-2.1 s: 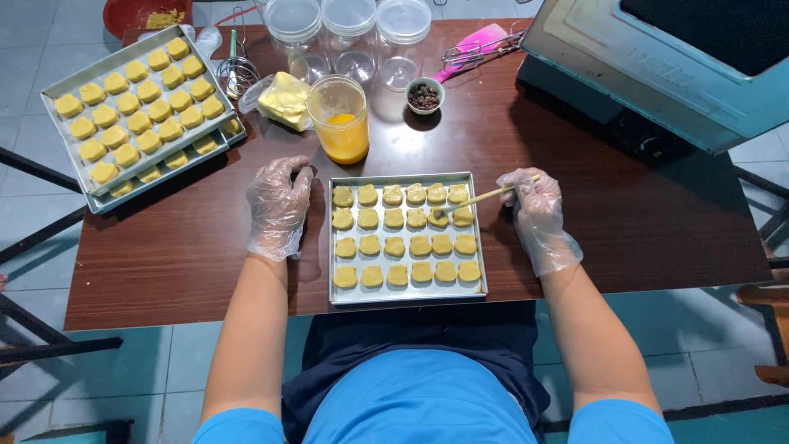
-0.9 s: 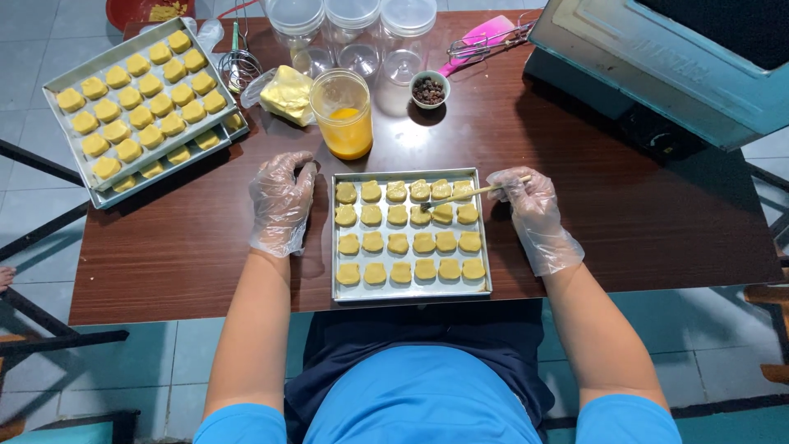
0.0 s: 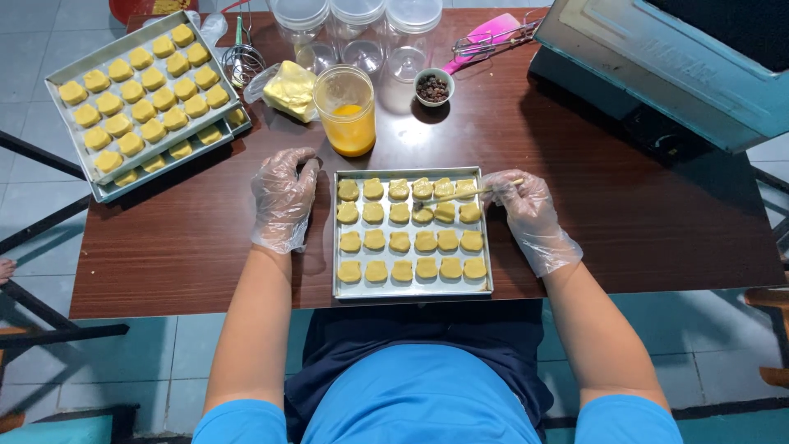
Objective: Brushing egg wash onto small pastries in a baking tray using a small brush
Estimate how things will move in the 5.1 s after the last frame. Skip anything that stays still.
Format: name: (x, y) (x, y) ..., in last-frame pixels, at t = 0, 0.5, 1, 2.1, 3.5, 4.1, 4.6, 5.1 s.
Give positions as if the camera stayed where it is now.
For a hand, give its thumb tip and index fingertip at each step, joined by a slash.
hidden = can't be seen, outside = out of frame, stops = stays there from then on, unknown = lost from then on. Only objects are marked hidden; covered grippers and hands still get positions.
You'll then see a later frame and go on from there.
small wooden-handled brush: (470, 194) (470, 194) (477, 196) (475, 195) (522, 189) stops
right hand: (490, 176)/(487, 183) (491, 175)/(487, 182) (505, 175)/(500, 183) (503, 176)/(497, 182) (568, 159)/(547, 180) (558, 161)/(543, 180) stops

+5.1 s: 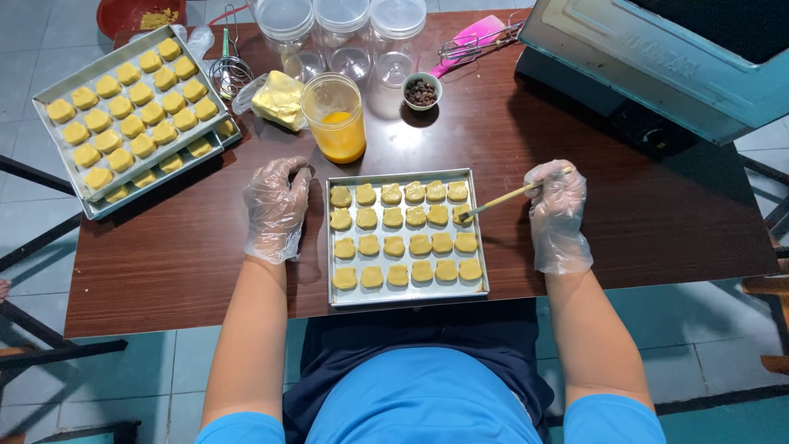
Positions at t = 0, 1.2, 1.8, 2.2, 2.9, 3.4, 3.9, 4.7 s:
small wooden-handled brush: (515, 192) (524, 188) (522, 193) (500, 229) (504, 240) (505, 231) (506, 238) (498, 236)
right hand: (550, 160)/(537, 180) (563, 161)/(547, 183) (557, 169)/(539, 191) (518, 241)/(512, 247) (523, 255)/(510, 251) (527, 243)/(516, 244) (522, 252)/(514, 253) (520, 245)/(506, 244)

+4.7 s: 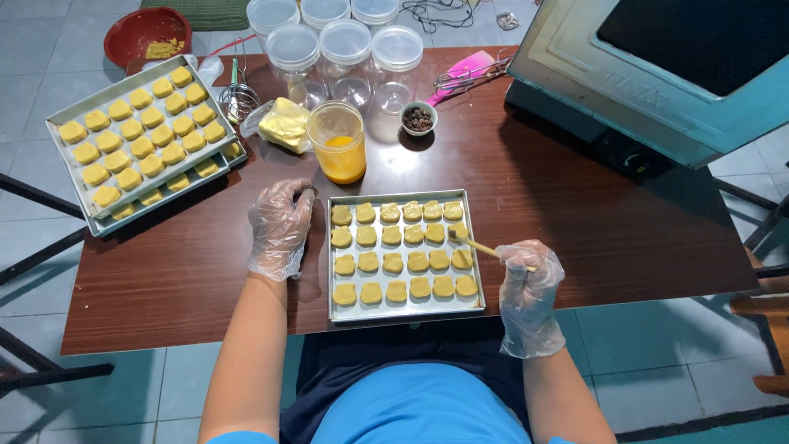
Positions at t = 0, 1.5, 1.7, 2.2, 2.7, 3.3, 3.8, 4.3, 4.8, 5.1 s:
small wooden-handled brush: (492, 252) (474, 224) (480, 217) (475, 223) (451, 221) (448, 219) (455, 219) (461, 223) (451, 218) (427, 224)
right hand: (513, 260)/(500, 259) (491, 224)/(482, 231) (501, 219)/(488, 225) (498, 224)/(486, 228) (465, 228)/(461, 231) (456, 228)/(456, 230) (474, 226)/(464, 227) (483, 229)/(473, 230) (456, 226)/(458, 223) (435, 229)/(435, 229)

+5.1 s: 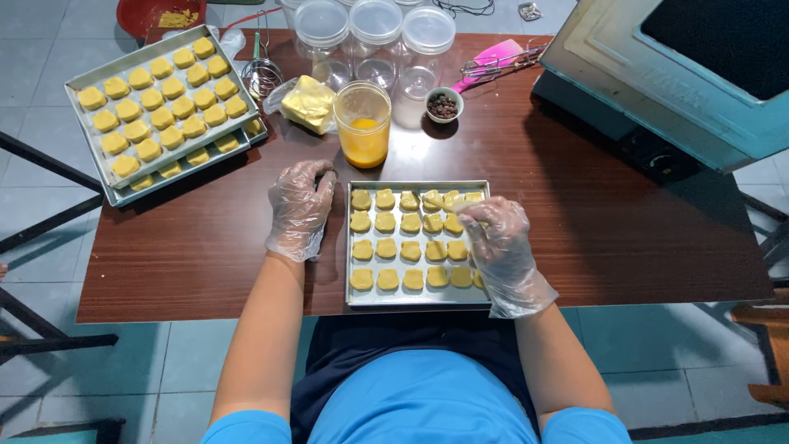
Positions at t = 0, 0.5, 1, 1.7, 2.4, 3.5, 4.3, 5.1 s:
small wooden-handled brush: (451, 212) (449, 214) (442, 208) (430, 201) (414, 214) (543, 199) (522, 210) (513, 221)
right hand: (459, 218)/(458, 218) (469, 222)/(466, 225) (451, 213)/(449, 216) (437, 210)/(435, 207) (423, 215)/(418, 218) (562, 196)/(572, 204) (550, 199)/(550, 206) (545, 210)/(539, 216)

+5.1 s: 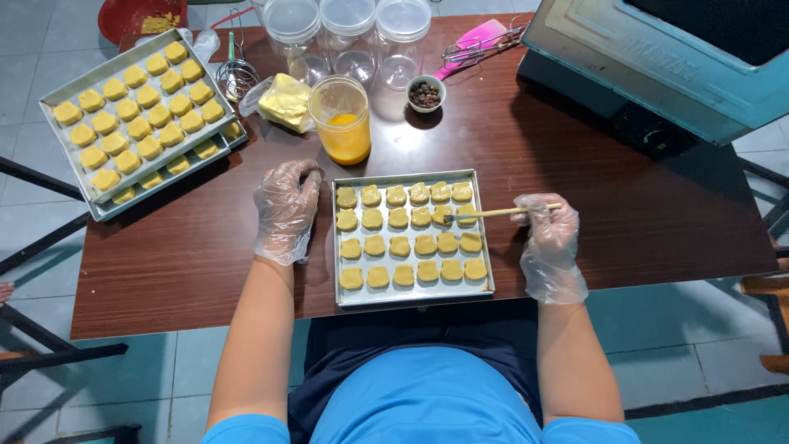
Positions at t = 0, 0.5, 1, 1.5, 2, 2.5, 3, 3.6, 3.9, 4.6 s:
right hand: (533, 197)/(528, 203) (529, 195)/(529, 201) (513, 202)/(515, 211) (530, 201)/(524, 210) (543, 199)/(533, 211) (544, 200)/(530, 215) (533, 203)/(520, 220) (534, 200)/(520, 220) (532, 204)/(521, 221) (531, 197)/(520, 207)

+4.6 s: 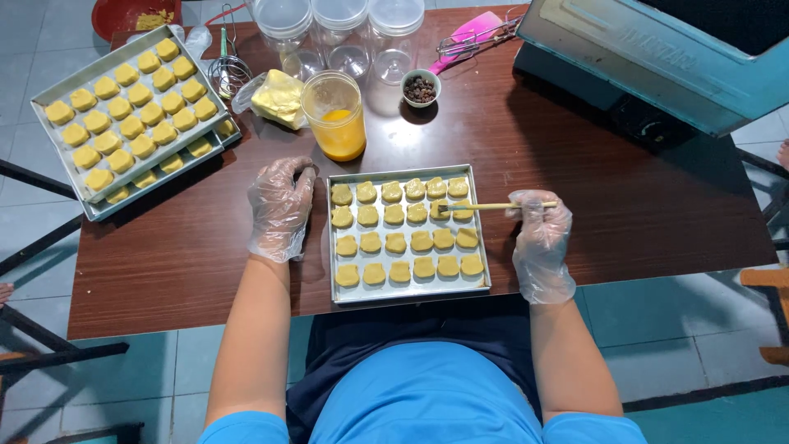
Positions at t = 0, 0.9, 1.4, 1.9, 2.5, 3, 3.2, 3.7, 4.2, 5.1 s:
small wooden-handled brush: (497, 206) (501, 202) (493, 203) (503, 202) (506, 199) (499, 211) (517, 203) (517, 210) (524, 208) (525, 202)
right hand: (527, 191)/(516, 202) (525, 192)/(522, 198) (513, 194)/(514, 200) (528, 192)/(528, 197) (530, 190)/(530, 196) (526, 196)/(524, 201) (548, 191)/(543, 198) (552, 194)/(537, 207) (561, 193)/(542, 210) (558, 193)/(545, 205)

